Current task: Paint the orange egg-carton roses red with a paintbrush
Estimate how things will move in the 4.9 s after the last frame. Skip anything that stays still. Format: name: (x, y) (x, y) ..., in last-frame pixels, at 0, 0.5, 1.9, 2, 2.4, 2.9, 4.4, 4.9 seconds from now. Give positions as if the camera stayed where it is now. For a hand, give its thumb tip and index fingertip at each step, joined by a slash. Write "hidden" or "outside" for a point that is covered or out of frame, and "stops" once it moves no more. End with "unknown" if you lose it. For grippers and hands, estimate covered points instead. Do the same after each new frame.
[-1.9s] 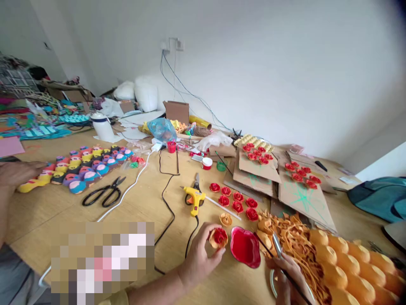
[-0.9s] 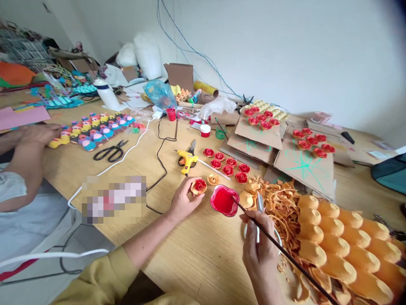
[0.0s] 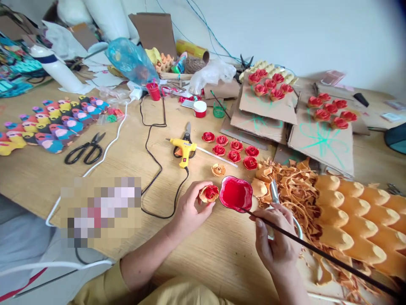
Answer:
partly painted egg-carton rose: (209, 194) (208, 193) (214, 202) (213, 201) (211, 200) (211, 202) (211, 201) (208, 196)
long dark paintbrush: (315, 250) (307, 237) (271, 261) (276, 260) (265, 254) (256, 260) (268, 249) (318, 247)
left hand: (209, 201)/(212, 187) (208, 200)/(212, 185) (211, 210)/(220, 193) (211, 208)/(218, 193) (214, 208)/(211, 190) (217, 209)/(217, 195) (217, 211)/(216, 194) (213, 207)/(211, 191)
right hand: (257, 221)/(252, 221) (257, 218)/(252, 218) (244, 229)/(231, 224) (247, 231)/(236, 228) (248, 237)/(238, 232) (242, 231)/(227, 229) (250, 234)/(240, 230) (261, 221)/(256, 222)

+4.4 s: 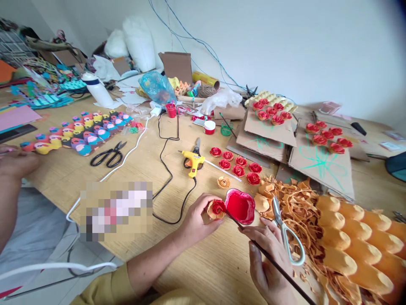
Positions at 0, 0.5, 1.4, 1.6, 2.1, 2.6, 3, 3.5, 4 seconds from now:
long dark paintbrush: (269, 258) (316, 259) (317, 258) (299, 263) (274, 265) (276, 263) (279, 263) (279, 265) (285, 267)
right hand: (252, 243)/(243, 238) (263, 233)/(259, 232) (270, 237)/(263, 231) (263, 240)/(255, 233) (253, 242)/(242, 237) (256, 242)/(246, 238) (256, 242)/(248, 237) (255, 244)/(246, 239) (260, 247)/(250, 240)

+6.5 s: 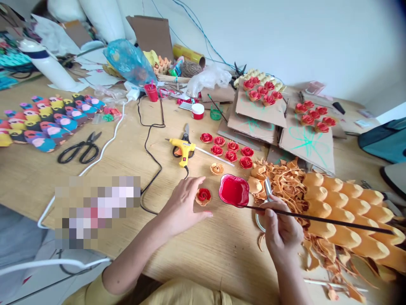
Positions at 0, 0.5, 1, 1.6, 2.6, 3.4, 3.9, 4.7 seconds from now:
partly painted egg-carton rose: (203, 197) (205, 194) (211, 193) (211, 194) (211, 195) (212, 197) stops
long dark paintbrush: (315, 219) (304, 247) (286, 243) (282, 242) (257, 243) (274, 247) (252, 251) (260, 250)
left hand: (208, 208)/(208, 179) (206, 204)/(207, 180) (221, 204)/(215, 189) (224, 205)/(217, 191) (223, 204)/(216, 190) (221, 206)/(217, 191) (218, 203)/(217, 191) (217, 203)/(216, 192)
right hand: (266, 210)/(260, 211) (257, 224)/(251, 218) (254, 224)/(247, 217) (250, 223)/(243, 217) (244, 226)/(235, 223) (244, 224)/(237, 220) (239, 225)/(232, 223) (240, 225)/(234, 223)

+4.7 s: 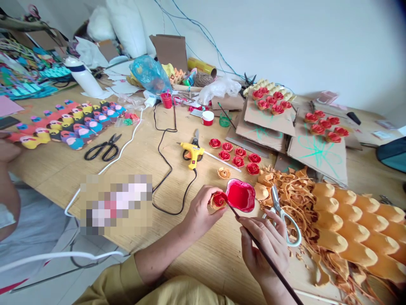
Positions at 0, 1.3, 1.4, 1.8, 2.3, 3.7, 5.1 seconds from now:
partly painted egg-carton rose: (218, 201) (217, 200) (217, 198) (214, 192) (215, 192) (218, 199) (220, 200)
long dark paintbrush: (264, 253) (278, 253) (284, 254) (301, 241) (287, 226) (256, 252) (258, 257)
left hand: (223, 206)/(223, 194) (223, 207)/(222, 195) (224, 207)/(220, 193) (219, 203)/(218, 186) (219, 201)/(219, 186) (222, 207)/(224, 191) (226, 209)/(224, 192)
right hand: (245, 228)/(239, 224) (251, 226)/(246, 224) (255, 225)/(250, 224) (258, 217)/(254, 218) (254, 214)/(250, 216) (243, 225)/(233, 222) (242, 229)/(231, 226)

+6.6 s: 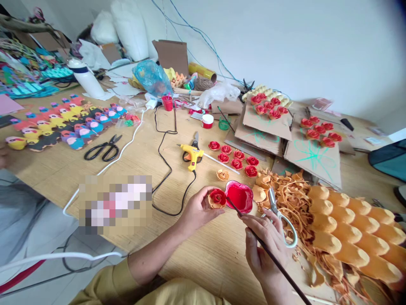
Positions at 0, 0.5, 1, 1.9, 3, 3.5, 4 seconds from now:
long dark paintbrush: (268, 252) (271, 254) (288, 246) (287, 225) (259, 253) (265, 251) (272, 252)
right hand: (250, 228)/(241, 224) (249, 230)/(240, 226) (259, 222)/(253, 215) (255, 217)/(250, 218) (247, 231)/(236, 228) (251, 231)/(241, 225) (251, 231)/(243, 226)

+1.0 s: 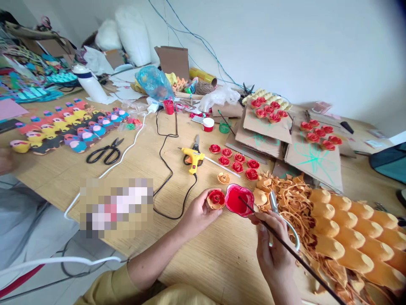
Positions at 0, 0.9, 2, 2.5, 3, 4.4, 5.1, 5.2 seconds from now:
long dark paintbrush: (291, 251) (289, 229) (261, 257) (267, 255) (274, 257) (294, 246) (317, 260) (324, 260)
left hand: (226, 211)/(221, 193) (225, 210)/(222, 192) (228, 211)/(222, 196) (229, 213)/(223, 197) (228, 212)/(222, 196) (224, 214)/(222, 194) (220, 216)/(219, 199) (218, 217)/(219, 202)
right hand: (261, 226)/(254, 218) (256, 221)/(252, 222) (248, 235)/(237, 232) (252, 235)/(242, 229) (253, 235)/(244, 230) (256, 223)/(252, 223) (269, 231)/(265, 225) (273, 232)/(269, 225)

